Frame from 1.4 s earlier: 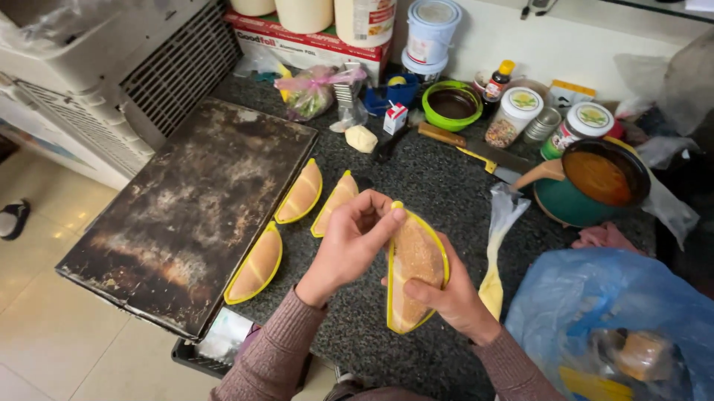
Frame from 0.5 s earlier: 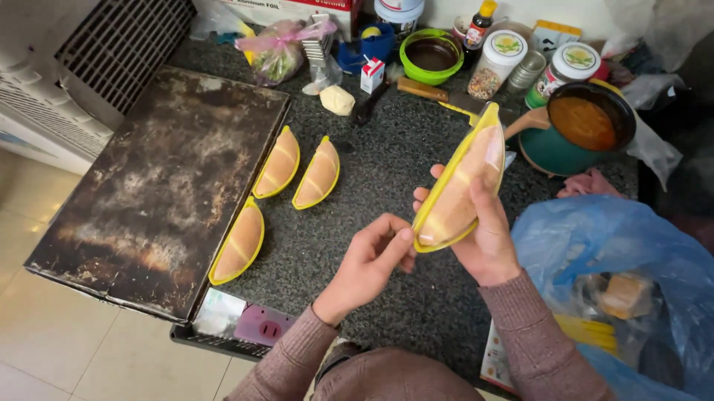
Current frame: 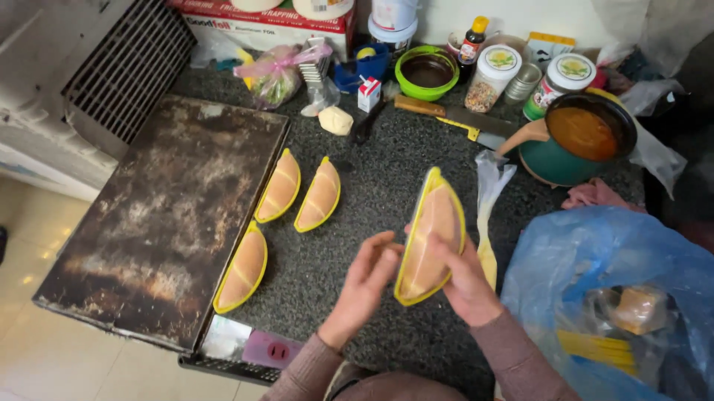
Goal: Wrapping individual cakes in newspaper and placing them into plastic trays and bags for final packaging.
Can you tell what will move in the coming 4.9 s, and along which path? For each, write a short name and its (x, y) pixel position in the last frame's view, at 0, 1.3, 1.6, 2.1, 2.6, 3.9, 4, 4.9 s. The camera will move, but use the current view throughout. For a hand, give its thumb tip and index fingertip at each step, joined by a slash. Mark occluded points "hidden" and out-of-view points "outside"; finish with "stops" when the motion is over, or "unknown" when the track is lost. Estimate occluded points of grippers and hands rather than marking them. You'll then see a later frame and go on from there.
cake in yellow banana-shaped tray: (430, 237) (457, 162) stops
stack of clear plastic lids: hidden hidden hidden (658, 306) (553, 249) (433, 268) (432, 268) (447, 273)
left hand: (393, 256)/(394, 238) (457, 162)/(437, 158) (448, 189)/(435, 214) (470, 238)/(465, 242) (530, 276)/(537, 266) (444, 272)/(450, 256) (445, 273)/(450, 257) (335, 241)/(297, 194)
right hand: (431, 239)/(423, 216) outside (668, 329)/(667, 319) (707, 304)/(702, 301) (562, 252)/(558, 227) (452, 264)/(450, 219) (451, 263)/(448, 217) (464, 263)/(468, 252)

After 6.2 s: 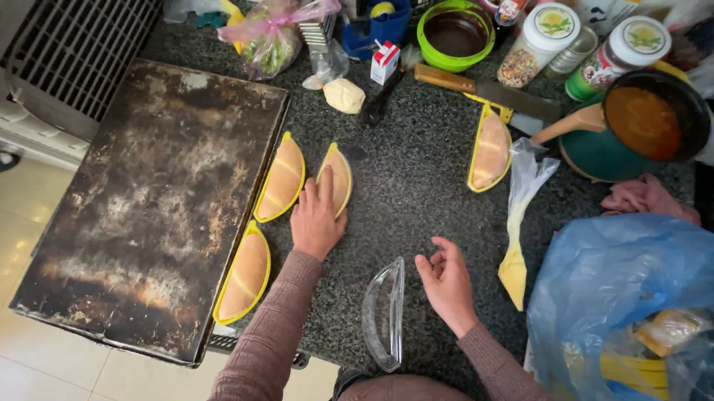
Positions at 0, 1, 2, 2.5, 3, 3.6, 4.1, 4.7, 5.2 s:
cake in yellow banana-shaped tray: (335, 180) (472, 325) (512, 338) (521, 342) (531, 365) (582, 277) (519, 295) (517, 325) (520, 333)
clear plastic lid: (335, 178) (477, 334) (517, 344) (525, 348) (536, 371) (585, 280) (522, 298) (523, 329) (522, 335)
left hand: (346, 213)/(327, 167) (473, 278)/(464, 270) (485, 264)/(487, 282) (486, 269)/(486, 291) (492, 274)/(504, 295) (510, 333)/(504, 337) (529, 332)/(495, 259) (497, 268)/(508, 266) (498, 287)/(510, 296)
right hand: (422, 257)/(437, 242) (462, 322)/(474, 271) (483, 346)/(496, 270) (497, 347)/(502, 272) (515, 376)/(496, 293) (604, 272)/(558, 243) (511, 287)/(515, 243) (525, 324)/(504, 252) (515, 333)/(506, 254)

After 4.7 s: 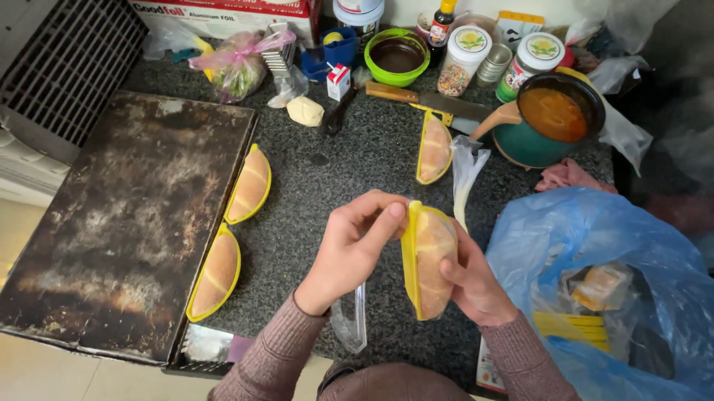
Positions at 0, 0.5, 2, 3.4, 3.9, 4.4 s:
cake in yellow banana-shaped tray: (430, 258) (431, 264) (438, 264) (387, 151) (398, 144) (400, 142)
stack of clear plastic lids: (349, 312) (349, 312) (349, 312) (349, 312) (349, 312) (352, 296)
clear plastic lid: (432, 258) (431, 264) (438, 264) (387, 151) (398, 144) (400, 142)
left hand: (403, 207)/(414, 208) (402, 219)/(414, 228) (411, 212)/(415, 227) (391, 157)/(369, 146) (398, 145)/(382, 142) (360, 250)/(353, 252)
right hand: (443, 264)/(431, 215) (438, 275)/(434, 218) (440, 276)/(439, 218) (434, 213)/(431, 209) (418, 225)/(413, 226) (405, 252)/(404, 247)

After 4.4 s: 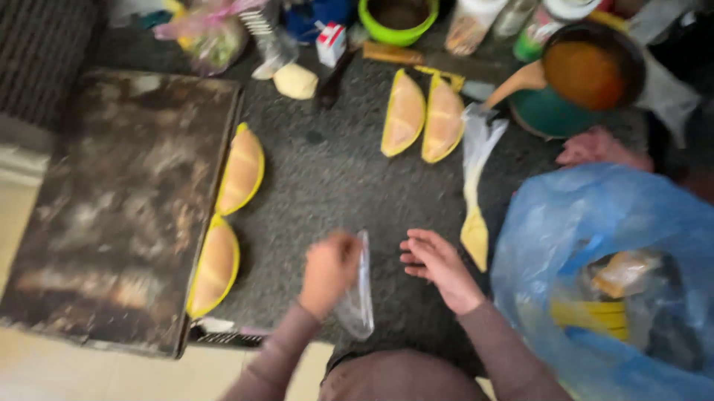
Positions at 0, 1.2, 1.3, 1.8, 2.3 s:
stack of clear plastic lids: (356, 286) (383, 234) (384, 235) (377, 236) (366, 279)
left hand: (362, 243)/(355, 244) (389, 280)/(390, 271) (391, 282)/(386, 280) (378, 280)/(375, 278) (284, 303)/(216, 257)
right hand: (410, 243)/(409, 235) (400, 266)/(399, 230) (401, 260)/(400, 231) (393, 247)/(396, 229) (377, 267)/(380, 255)

